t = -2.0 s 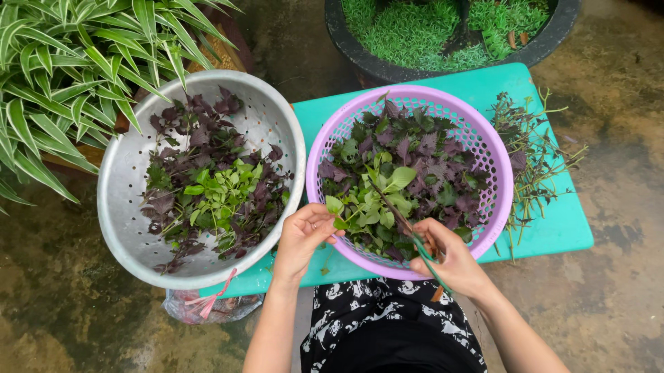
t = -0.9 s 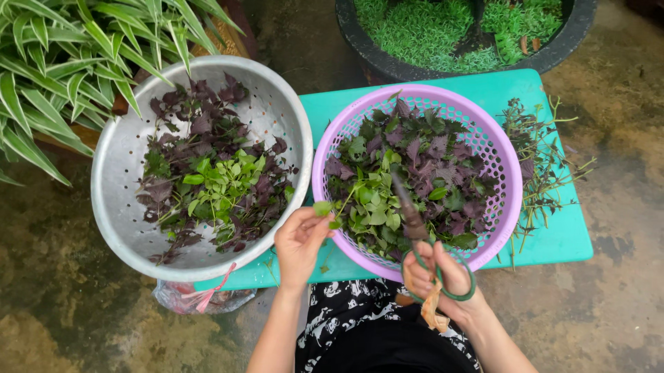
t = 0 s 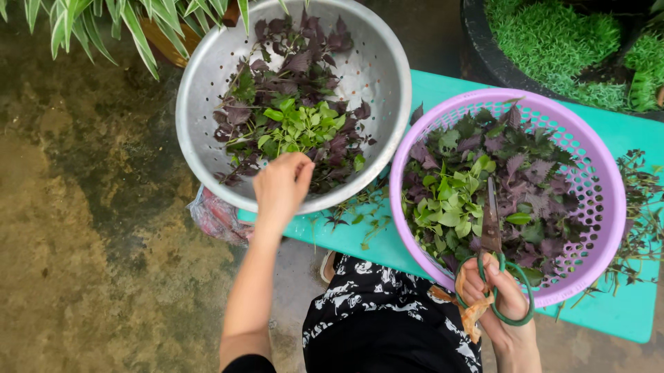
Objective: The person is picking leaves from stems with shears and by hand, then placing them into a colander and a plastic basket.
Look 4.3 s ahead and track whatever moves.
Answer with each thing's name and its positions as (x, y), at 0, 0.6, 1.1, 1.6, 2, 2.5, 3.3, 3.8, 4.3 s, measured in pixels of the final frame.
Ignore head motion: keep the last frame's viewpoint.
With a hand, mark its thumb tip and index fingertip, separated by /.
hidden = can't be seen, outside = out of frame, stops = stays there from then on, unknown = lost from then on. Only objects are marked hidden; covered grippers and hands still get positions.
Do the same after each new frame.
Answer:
green-handled shears: (492, 247) (490, 246) (475, 242) (456, 260) (474, 268) (476, 271) (481, 274) (479, 271) (486, 269)
bushy green herb sprig: hidden (287, 124) (260, 96) (436, 149) (478, 167) (457, 159) (447, 161) (446, 160) (476, 180)
left hand: (309, 165)/(309, 166) (286, 143)/(276, 137) (250, 117)/(251, 116) (405, 172)/(405, 163) (443, 186)/(445, 176) (433, 179)/(432, 173) (422, 191)/(427, 178) (419, 190)/(424, 178) (442, 202)/(444, 195)
right hand: (494, 268)/(473, 267) (489, 267)/(470, 264) (473, 266)/(457, 264) (447, 298)/(451, 261) (457, 292)/(467, 261) (484, 302)/(459, 278) (472, 288)/(472, 271) (470, 289)/(475, 276) (483, 299)/(472, 269)

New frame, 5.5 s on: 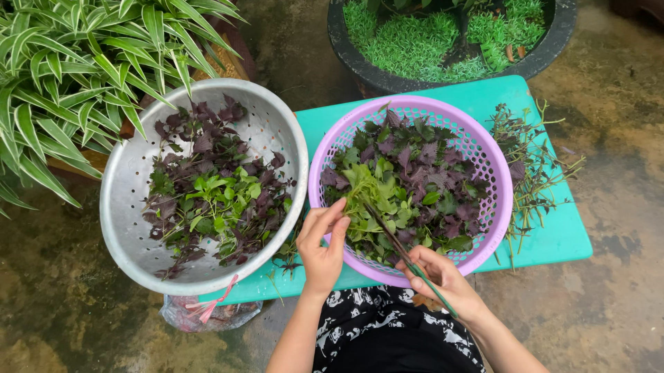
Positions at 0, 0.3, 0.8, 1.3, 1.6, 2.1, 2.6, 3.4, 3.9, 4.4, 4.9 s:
green-handled shears: (408, 261) (401, 259) (395, 250) (400, 253) (395, 241) (399, 234) (421, 223) (408, 222) (410, 222) (390, 251) (390, 241)
bushy green herb sprig: (360, 188) (362, 192) (365, 193) (358, 192) (360, 194) (359, 196) (314, 264) hidden hidden hidden hidden
long green herb sprig: hidden hidden hidden hidden hidden hidden hidden hidden (225, 210) (177, 171) (345, 163)
left hand: (346, 220)/(341, 202) (343, 218)/(343, 198) (349, 222)/(349, 201) (343, 215)/(339, 195) (352, 221)/(347, 200) (348, 222)/(345, 202) (300, 283)/(297, 265) (232, 237)/(228, 227) (220, 219)/(216, 222) (194, 203)/(190, 192) (342, 212)/(340, 199)
right hand: (410, 282)/(407, 268) (400, 275)/(399, 263) (392, 264)/(387, 258) (396, 267)/(396, 261) (402, 265)/(387, 252) (405, 245)/(390, 257) (421, 238)/(410, 246) (410, 239)/(402, 243) (407, 252)/(398, 235) (400, 275)/(384, 253) (389, 279)/(404, 242)

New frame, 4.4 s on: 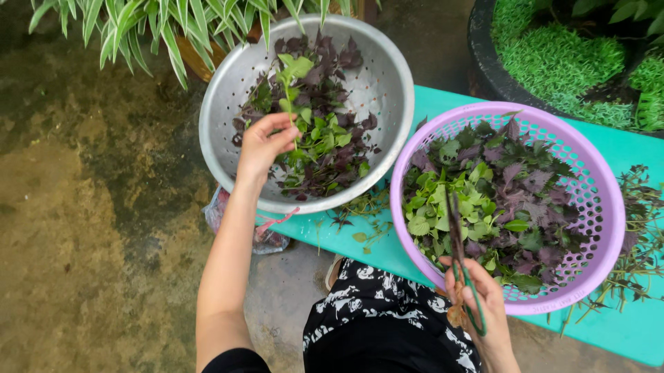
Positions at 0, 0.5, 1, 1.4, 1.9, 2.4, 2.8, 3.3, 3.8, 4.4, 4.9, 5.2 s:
green-handled shears: (460, 261) (464, 252) (503, 262) (488, 263) (505, 263) (516, 251) (507, 251) (500, 247) (497, 248) (451, 259) (489, 270) (488, 272)
long green herb sprig: (292, 93) (465, 156) (496, 178) (501, 178) (499, 198) (416, 190) (381, 201) hidden hidden hidden hidden hidden
green herb sprig: hidden hidden hidden hidden hidden hidden hidden hidden (313, 139) (418, 131) (519, 179) (515, 188)
left hand: (293, 130)/(293, 118) (437, 202)/(440, 189) (463, 219)/(465, 211) (461, 220)/(465, 212) (454, 221)/(459, 211) (403, 201)/(407, 189) (369, 218)/(368, 203) (367, 217)/(369, 205) (307, 152)/(307, 150) (405, 175)/(405, 169) (468, 201)/(471, 195) (468, 210)/(471, 208)
right hand: (463, 288)/(449, 260) (445, 286)/(478, 259) (490, 279)/(499, 263) (485, 278)/(474, 265) (490, 282)/(495, 257) (512, 270)/(496, 262) (502, 269)/(486, 262) (500, 267)/(484, 257) (491, 271)/(478, 260) (454, 289)/(446, 263) (489, 294)/(472, 278) (487, 297)/(470, 274)

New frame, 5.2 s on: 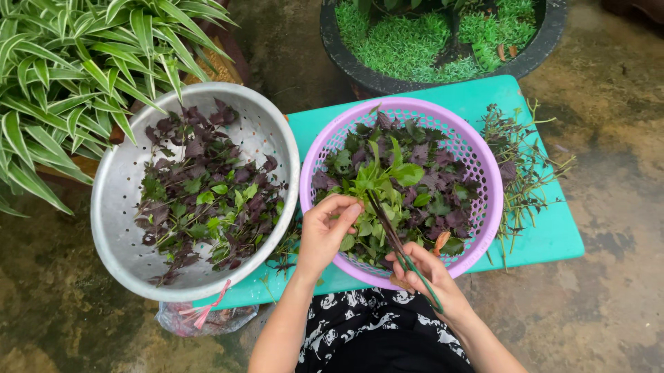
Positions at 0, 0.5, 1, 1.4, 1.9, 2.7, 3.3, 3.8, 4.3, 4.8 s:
green-handled shears: (402, 252) (403, 251) (412, 234) (417, 227) (406, 231) (398, 231) (382, 252) (391, 254) (398, 257) (404, 249)
green herb sprig: (384, 174) (381, 178) (342, 215) (303, 264) hidden hidden hidden hidden hidden hidden
green herb sprig: hidden hidden hidden hidden hidden (225, 204) (245, 173) (367, 174) stops
left hand: (358, 209)/(361, 205) (355, 208)/(356, 204) (338, 224)/(337, 217) (298, 271)/(296, 265) (215, 233)/(218, 229) (218, 216)/(212, 210) (245, 203)/(240, 197) (357, 209)/(351, 202) (358, 207)/(357, 202) (360, 209)/(358, 206)
right hand: (406, 275)/(393, 260) (403, 277)/(398, 253) (415, 251)/(407, 250) (418, 245)/(408, 245) (407, 248)/(398, 247) (401, 249)/(393, 247) (386, 279)/(378, 257) (385, 274)/(388, 255) (399, 280)/(395, 262) (400, 269)/(401, 257)

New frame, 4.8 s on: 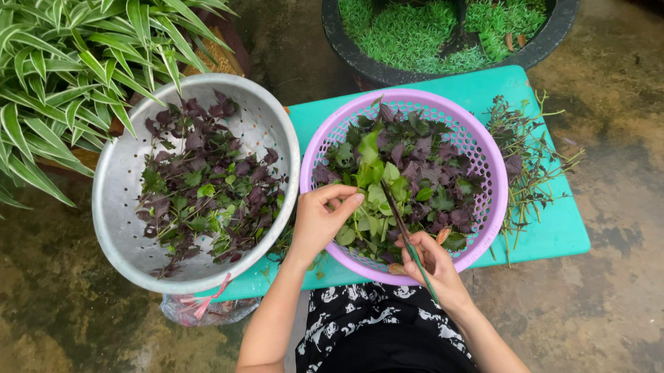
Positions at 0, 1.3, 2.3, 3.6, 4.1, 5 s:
green-handled shears: (407, 240) (404, 228) (401, 221) (378, 264) (393, 233) (402, 231)
green herb sprig: (369, 166) (299, 239) hidden hidden hidden hidden
small dark green herb sprig: hidden hidden (222, 220) (290, 178) (357, 187) hidden
left hand: (362, 199)/(361, 196) (294, 249)/(290, 249) (223, 232)/(222, 227) (287, 203)/(284, 195) (343, 204)/(345, 200) (258, 234)/(257, 225)
right hand: (402, 260)/(404, 248) (403, 245)/(398, 243) (401, 239)/(396, 238) (375, 292)/(378, 255) (391, 260)/(406, 236) (402, 250)/(406, 245)

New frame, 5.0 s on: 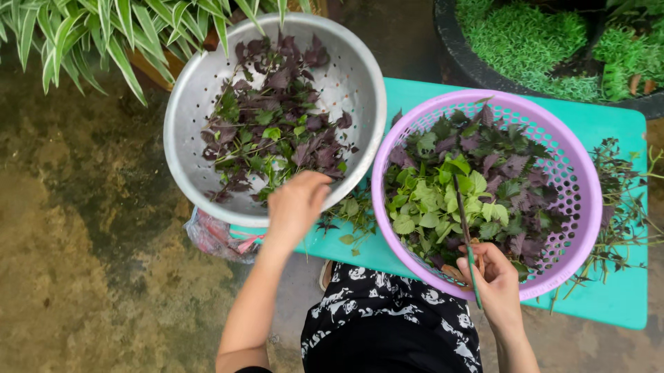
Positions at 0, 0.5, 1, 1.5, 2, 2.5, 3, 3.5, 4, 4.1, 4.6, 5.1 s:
green-handled shears: (467, 240) (453, 231) (452, 226) (473, 293) (372, 301) (501, 251) (449, 240) (469, 244) (459, 245) (464, 243) (469, 238) (515, 246)
purple perilla sprig: hidden (297, 149) (289, 121) (302, 121) (292, 116) (406, 103) (408, 136) (437, 152) (458, 161) (460, 157) (435, 185) hidden
left hand: (324, 191)/(325, 182) (294, 168)/(291, 169) (300, 156)/(299, 157) (307, 160)/(308, 160) (297, 166)/(297, 161) (394, 156)/(396, 148) (396, 187)/(397, 178) (416, 192)/(415, 185) (421, 198)/(427, 194) (419, 195)/(423, 191) (413, 205)/(414, 197) (325, 209)/(317, 190)
right hand: (461, 259)/(466, 255) (457, 256)/(471, 239) (450, 252)/(471, 232) (497, 314)/(502, 292) (522, 337)/(536, 307) (533, 310)/(566, 262) (443, 259)/(447, 237) (470, 260)/(457, 251) (455, 261)/(450, 252) (460, 263)/(456, 253) (467, 259)/(460, 256) (528, 273)/(496, 255)

